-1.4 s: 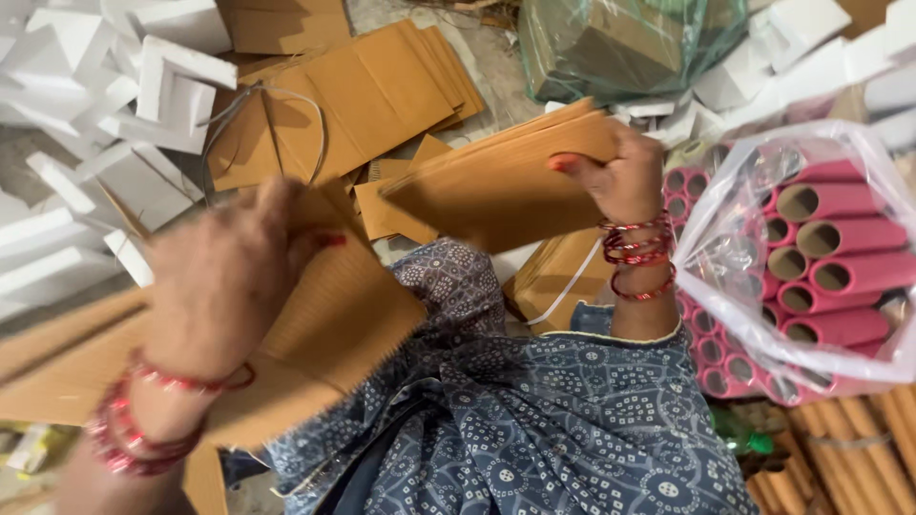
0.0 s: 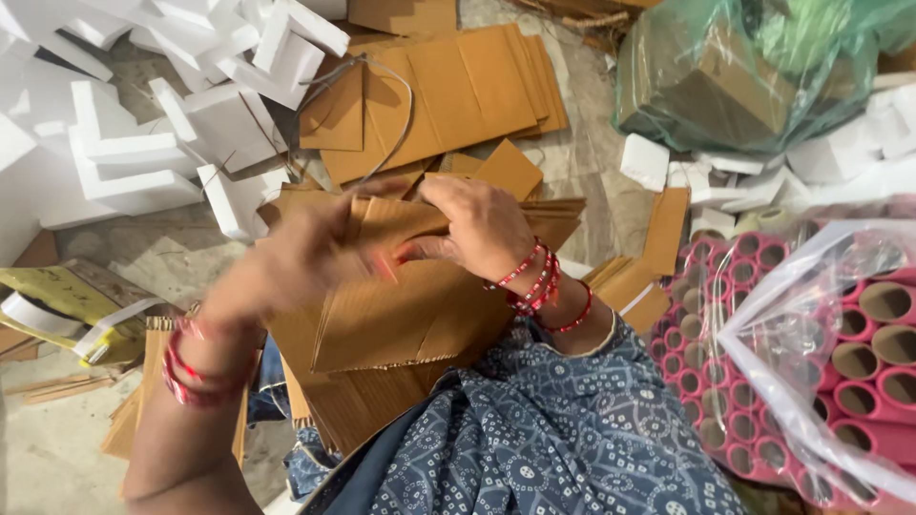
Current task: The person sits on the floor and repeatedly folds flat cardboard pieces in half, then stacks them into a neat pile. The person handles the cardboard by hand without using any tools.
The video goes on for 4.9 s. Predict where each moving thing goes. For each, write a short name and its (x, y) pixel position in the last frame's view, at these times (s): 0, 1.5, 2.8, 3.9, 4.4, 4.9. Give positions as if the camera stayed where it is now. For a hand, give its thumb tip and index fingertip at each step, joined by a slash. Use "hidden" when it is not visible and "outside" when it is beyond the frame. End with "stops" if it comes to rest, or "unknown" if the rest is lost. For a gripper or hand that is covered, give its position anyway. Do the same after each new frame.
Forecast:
bunch of brown cardboard pieces: (408, 286) (417, 277) (439, 271) (395, 309) (403, 320) (412, 307)
left hand: (373, 234)/(382, 181) (323, 294)/(287, 272) (430, 250)/(405, 229) (389, 248)/(346, 228) (406, 246)/(365, 231) (420, 245)/(385, 217)
right hand: (402, 261)/(427, 202) (548, 265)/(598, 211) (453, 214)/(466, 198) (377, 186)/(395, 201) (381, 176)/(396, 198) (407, 178)/(428, 199)

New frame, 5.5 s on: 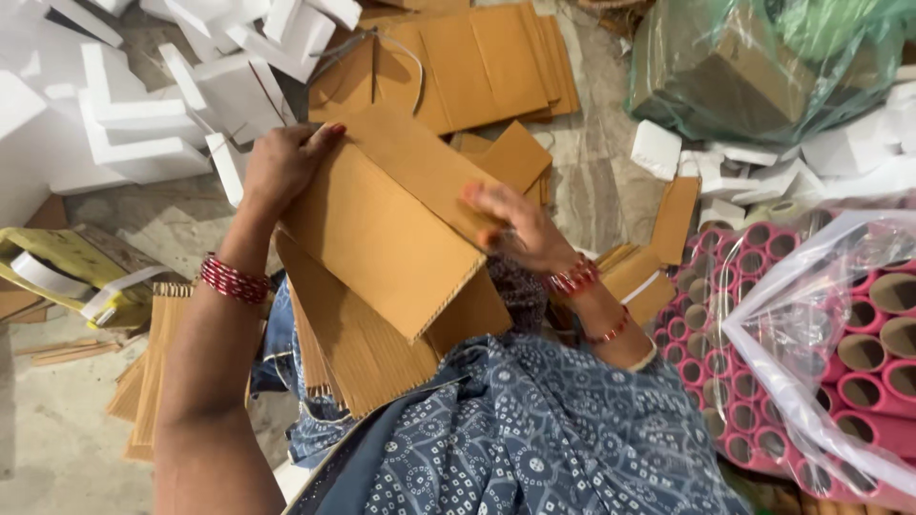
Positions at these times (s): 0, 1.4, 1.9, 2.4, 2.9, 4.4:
bunch of brown cardboard pieces: (394, 222) (448, 254) (488, 314) (514, 274) (576, 235) (409, 258)
left hand: (340, 132)/(325, 151) (475, 245)/(443, 181) (488, 325)/(434, 294) (321, 276)/(253, 254) (376, 208)/(355, 185) (286, 218)/(265, 176)
right hand: (479, 241)/(468, 192) (508, 239)/(512, 180) (497, 322)/(543, 262) (702, 152)/(696, 178) (728, 134)/(704, 172) (495, 235)/(502, 219)

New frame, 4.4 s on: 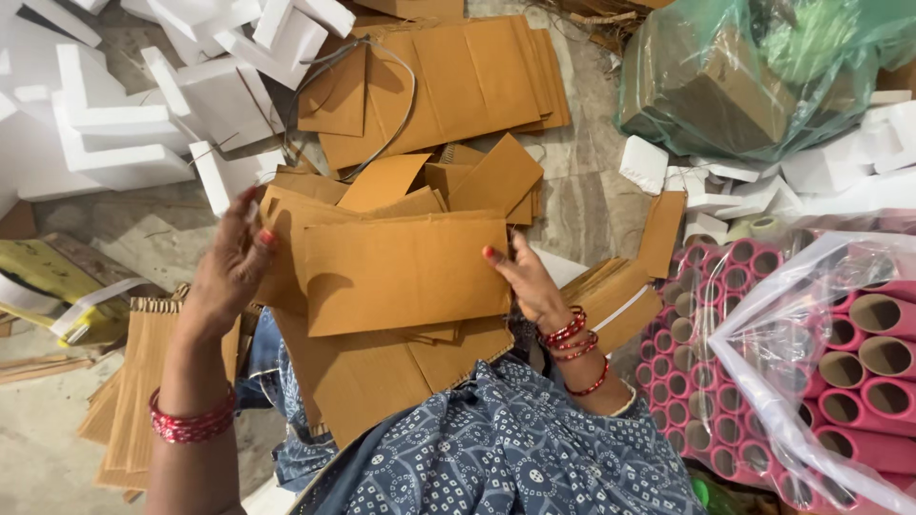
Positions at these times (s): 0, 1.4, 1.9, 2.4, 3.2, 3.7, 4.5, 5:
bunch of brown cardboard pieces: (406, 272) (533, 174) (515, 196) stops
stack of large corrugated cardboard sheets: (394, 351) (349, 296) (338, 320) (325, 325) (333, 316) (333, 314) (344, 322) (349, 306)
small brown cardboard rectangle: (384, 183) (384, 183) (384, 183) (332, 198) (334, 196) (350, 190) (477, 214) (477, 214)
left hand: (280, 234)/(256, 188) (352, 286)/(346, 262) (339, 294)/(330, 275) (328, 295)/(322, 274) (340, 294)/(337, 274) (342, 297)/(338, 273) (259, 228)/(249, 242) (365, 258)/(302, 296)
right hand: (493, 248)/(499, 229) (584, 183)/(628, 170) (400, 210)/(425, 209) (398, 214)/(407, 207) (391, 207)/(394, 201) (400, 182)/(400, 180) (542, 211)/(551, 193) (521, 200)/(511, 144)

